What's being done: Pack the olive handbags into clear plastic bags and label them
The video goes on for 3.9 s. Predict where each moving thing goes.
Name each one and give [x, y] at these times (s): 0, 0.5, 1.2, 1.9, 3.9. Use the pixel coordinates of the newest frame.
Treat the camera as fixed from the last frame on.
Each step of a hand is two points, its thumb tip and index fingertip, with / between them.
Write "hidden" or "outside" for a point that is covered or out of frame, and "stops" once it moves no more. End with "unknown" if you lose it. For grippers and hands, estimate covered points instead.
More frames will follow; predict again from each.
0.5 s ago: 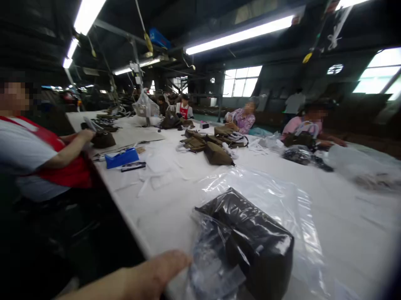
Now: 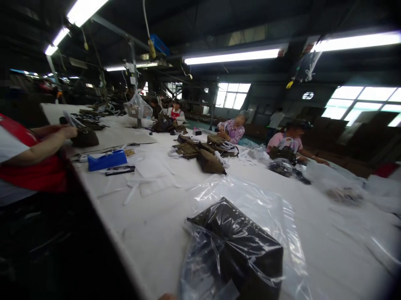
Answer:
olive handbag in clear plastic bag: [234, 254] [227, 253] [212, 269] [203, 255] [216, 251]

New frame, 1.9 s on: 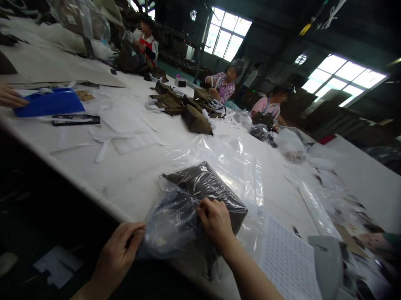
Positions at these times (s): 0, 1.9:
olive handbag in clear plastic bag: [197, 204] [207, 200]
left hand: [148, 234]/[153, 227] [194, 222]/[203, 209]
right hand: [200, 207]/[200, 208] [327, 255]/[332, 266]

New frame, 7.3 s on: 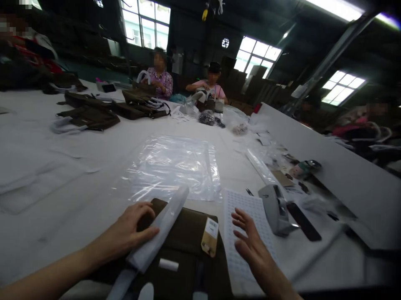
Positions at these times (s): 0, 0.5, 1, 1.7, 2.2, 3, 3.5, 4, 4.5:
olive handbag with wrapped handles and tag: [175, 250] [170, 211] [168, 215] [164, 221] [162, 204] stops
clear plastic bag: hidden hidden hidden [173, 164] [175, 167] [176, 165] [180, 161] [180, 161] [178, 169]
left hand: [158, 227]/[155, 218] [143, 219]/[132, 193] [124, 239]/[125, 216] [159, 224]/[161, 200] [155, 185]/[158, 180] [147, 186]/[150, 187] [145, 196]/[148, 190] [136, 194]/[141, 189] [141, 193]/[131, 186]
right hand: [230, 248]/[227, 222] [198, 211]/[205, 194] unknown

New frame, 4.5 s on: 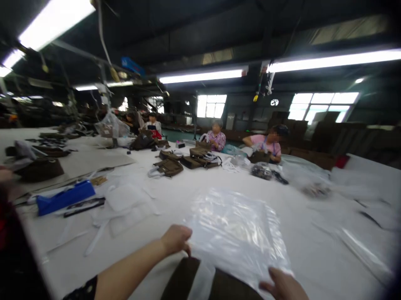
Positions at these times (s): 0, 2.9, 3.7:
olive handbag with wrapped handles and tag: [207, 283] outside [220, 286]
clear plastic bag: [233, 238] [232, 283] [228, 260]
left hand: [193, 255]/[187, 243] [160, 222]/[149, 221] [162, 184]/[169, 181]
right hand: [260, 267]/[268, 275] [385, 288]/[369, 290] unknown

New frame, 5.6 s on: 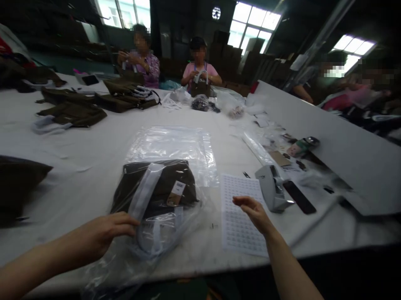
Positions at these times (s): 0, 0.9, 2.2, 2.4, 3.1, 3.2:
small label sticker: hidden hidden [237, 192] [238, 192] [245, 185] [224, 177]
right hand: [239, 210]/[234, 201] [263, 243]/[264, 233] [239, 194]/[237, 192] [240, 195]/[237, 192] [246, 185]/[244, 188] [226, 176]/[224, 179]

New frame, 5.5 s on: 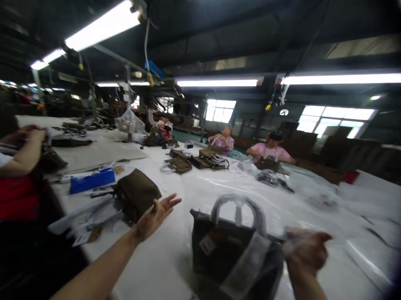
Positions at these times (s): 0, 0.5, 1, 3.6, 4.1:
olive handbag with wrapped handles and tag: hidden [240, 273] [228, 275] [195, 257] [189, 252]
clear plastic bag: hidden [240, 258] [229, 263] [205, 236] [200, 231]
left hand: [155, 201]/[176, 197] [206, 202]/[204, 201] [195, 209]/[194, 203] [164, 194]/[168, 202] [163, 196]/[168, 202]

